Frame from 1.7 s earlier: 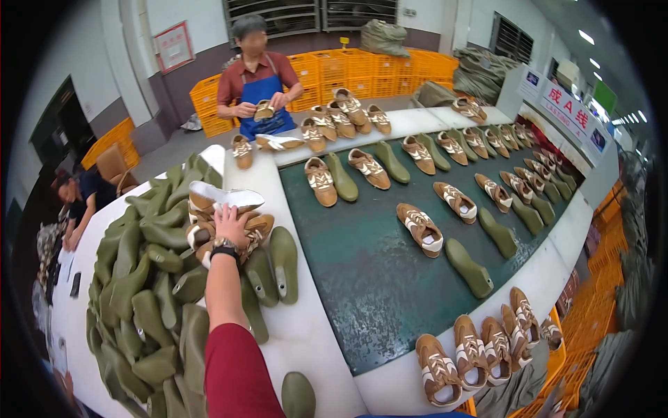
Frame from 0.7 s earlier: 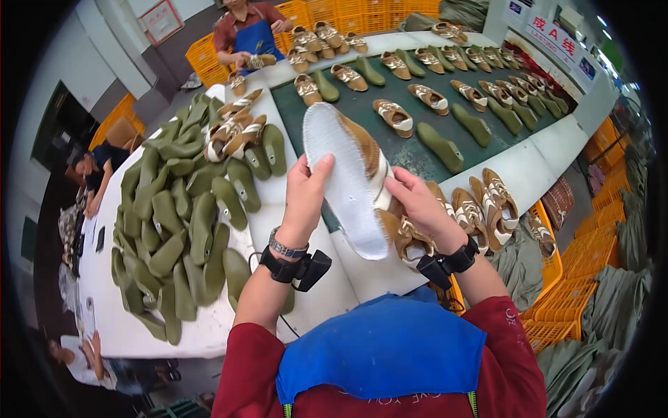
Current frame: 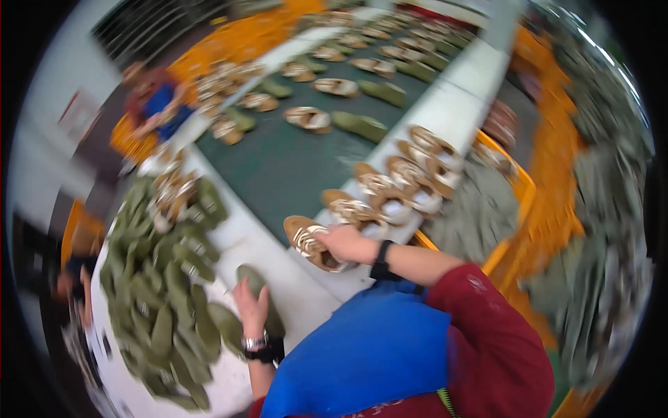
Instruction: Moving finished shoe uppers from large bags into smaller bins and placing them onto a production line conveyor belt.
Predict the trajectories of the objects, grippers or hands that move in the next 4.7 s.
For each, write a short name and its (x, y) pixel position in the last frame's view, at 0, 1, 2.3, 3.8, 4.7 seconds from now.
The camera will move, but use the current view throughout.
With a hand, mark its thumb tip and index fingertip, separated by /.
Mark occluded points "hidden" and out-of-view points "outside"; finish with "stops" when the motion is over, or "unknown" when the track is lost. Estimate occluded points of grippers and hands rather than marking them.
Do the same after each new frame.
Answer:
brown and white shoe upper: (493, 159) (482, 156) (510, 139) (220, 247) (226, 296)
brown and white shoe upper: hidden hidden (520, 164) (276, 251) (277, 282)
green shoe last: (260, 298) (253, 321) (259, 212) (305, 156) (305, 156)
left hand: (264, 292)/(247, 280) (257, 341)/(239, 335) (259, 224)/(251, 230) (210, 291)/(198, 287) (230, 324)/(220, 309)
right hand: (330, 250)/(321, 239) (491, 157)/(492, 157) (525, 167)/(528, 157) (294, 217)/(283, 223) (275, 250)/(278, 254)

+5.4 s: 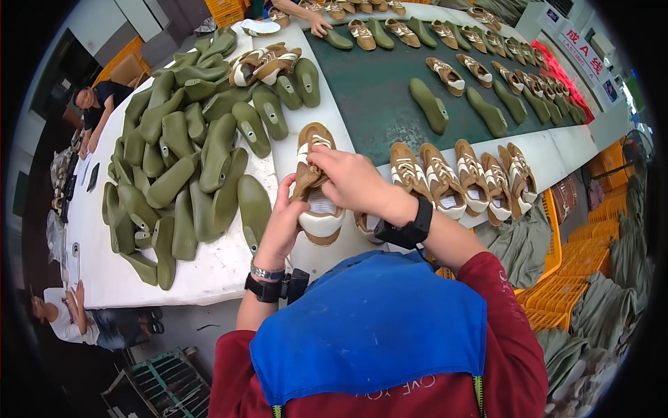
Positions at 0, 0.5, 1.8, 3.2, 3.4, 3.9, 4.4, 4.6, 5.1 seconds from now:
brown and white shoe upper: (317, 183) (305, 177) (312, 180) (368, 190) stops
green shoe last: (254, 211) (254, 211) (254, 211) (257, 216) (259, 216) (269, 219) (329, 154) (372, 106) (375, 112)
left hand: (305, 204)/(299, 175) (295, 209)/(289, 176) (298, 195)/(296, 181) (256, 234)/(240, 218) (261, 232)/(243, 215) (281, 234)/(265, 226) (303, 221)/(297, 205) (317, 238)/(312, 225) (312, 241)/(304, 228)
right hand: (327, 180)/(311, 160) (326, 186)/(322, 147) (334, 198)/(327, 180) (356, 150)/(340, 145) (325, 220)/(307, 210) (299, 254)/(291, 220) (353, 148)/(354, 157) (385, 111)/(387, 115) (389, 127)/(397, 119)

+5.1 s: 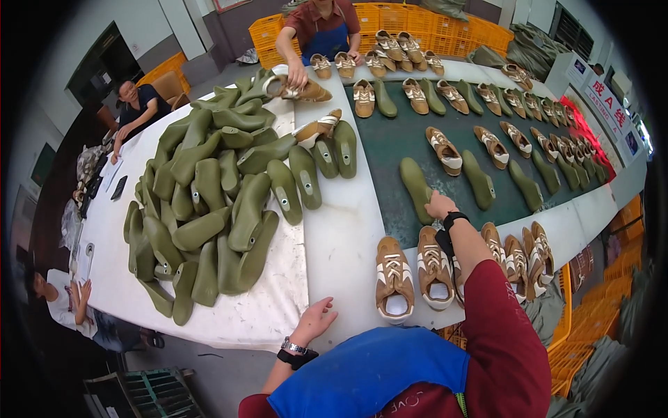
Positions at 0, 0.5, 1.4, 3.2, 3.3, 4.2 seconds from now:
brown and white shoe upper: (394, 278) (393, 285) (378, 276) (395, 153) stops
green shoe last: (416, 189) (435, 192) stops
left hand: (337, 314)/(331, 299) (346, 318)/(343, 301) (357, 282)/(352, 263) (349, 286)/(324, 258) (348, 285)/(323, 257) (327, 226)/(308, 203)
right hand: (428, 206)/(437, 197) (404, 290)/(397, 262) (396, 288)/(396, 264) (424, 181)/(414, 165) (427, 180)/(417, 165) (433, 306)/(434, 299)

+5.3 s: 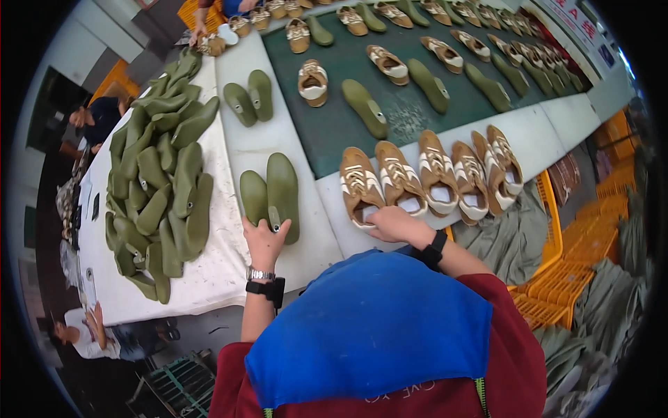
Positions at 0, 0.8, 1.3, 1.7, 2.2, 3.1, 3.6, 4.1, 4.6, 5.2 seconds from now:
brown and white shoe upper: (361, 188) (361, 188) (361, 188) (361, 188) (361, 188) (361, 188) (361, 188) (361, 188) (373, 195) (325, 234)
green shoe last: (282, 195) (293, 202) (296, 205) (297, 203) (296, 196) (310, 140) (315, 136) (321, 146) stops
green shoe last: (254, 199) (269, 200) (266, 205) (272, 220) (288, 237) (274, 209) stops
left hand: (285, 224)/(266, 225) (285, 220)/(270, 212) (291, 223)/(273, 216) (281, 231)/(264, 221) (305, 250)/(281, 239) (295, 231)/(273, 213) (294, 232)/(274, 214) (290, 227)/(271, 208) (296, 224)/(274, 205) (275, 231)/(276, 227)
right hand: (374, 233)/(375, 227) (505, 221)/(505, 216) (492, 249)/(494, 247) (365, 228)/(356, 220) (310, 241)/(305, 230) (317, 144)/(320, 140) (324, 156)/(322, 138) (344, 170)/(340, 164) (395, 198)/(387, 202) (378, 186)/(356, 201)

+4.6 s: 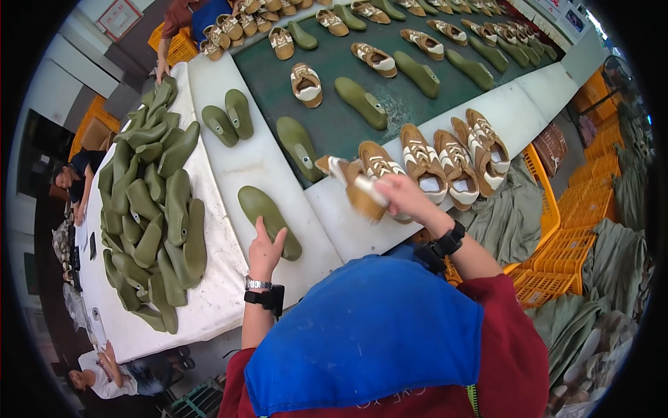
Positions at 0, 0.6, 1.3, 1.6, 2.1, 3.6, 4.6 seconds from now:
brown and white shoe upper: (355, 186) (316, 229) (292, 256) (291, 242) (324, 181) (315, 214) (322, 217)
left hand: (283, 230)/(259, 215) (262, 239)/(262, 235) (250, 289)/(256, 282) (244, 272)/(251, 266) (278, 207)/(266, 201) (282, 209)/(279, 208) (283, 210)/(282, 209)
right hand: (378, 186)/(371, 191) (359, 176)/(339, 195) (311, 198)/(298, 222) (320, 190)/(307, 213) (360, 153)/(347, 165) (336, 201)/(340, 209) (354, 230)/(351, 221)

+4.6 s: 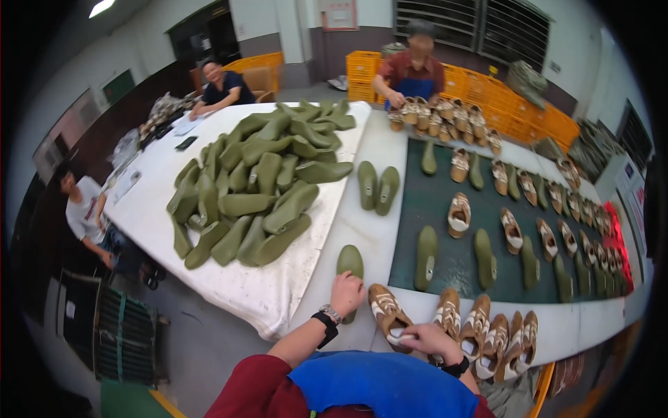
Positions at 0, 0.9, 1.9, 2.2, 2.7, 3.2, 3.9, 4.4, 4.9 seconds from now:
brown and white shoe upper: (390, 317) (411, 203) (417, 204) (417, 204) (417, 204) (417, 204) (417, 204) hidden hidden
left hand: (363, 287)/(362, 285) (357, 291)/(357, 289) (357, 281)/(358, 278) (359, 288)/(361, 281) (415, 408)/(429, 396) outside outside/(460, 406) (508, 413)/(522, 399) unknown
right hand: (403, 342)/(404, 335) (406, 227)/(409, 213) outside outside outside unknown

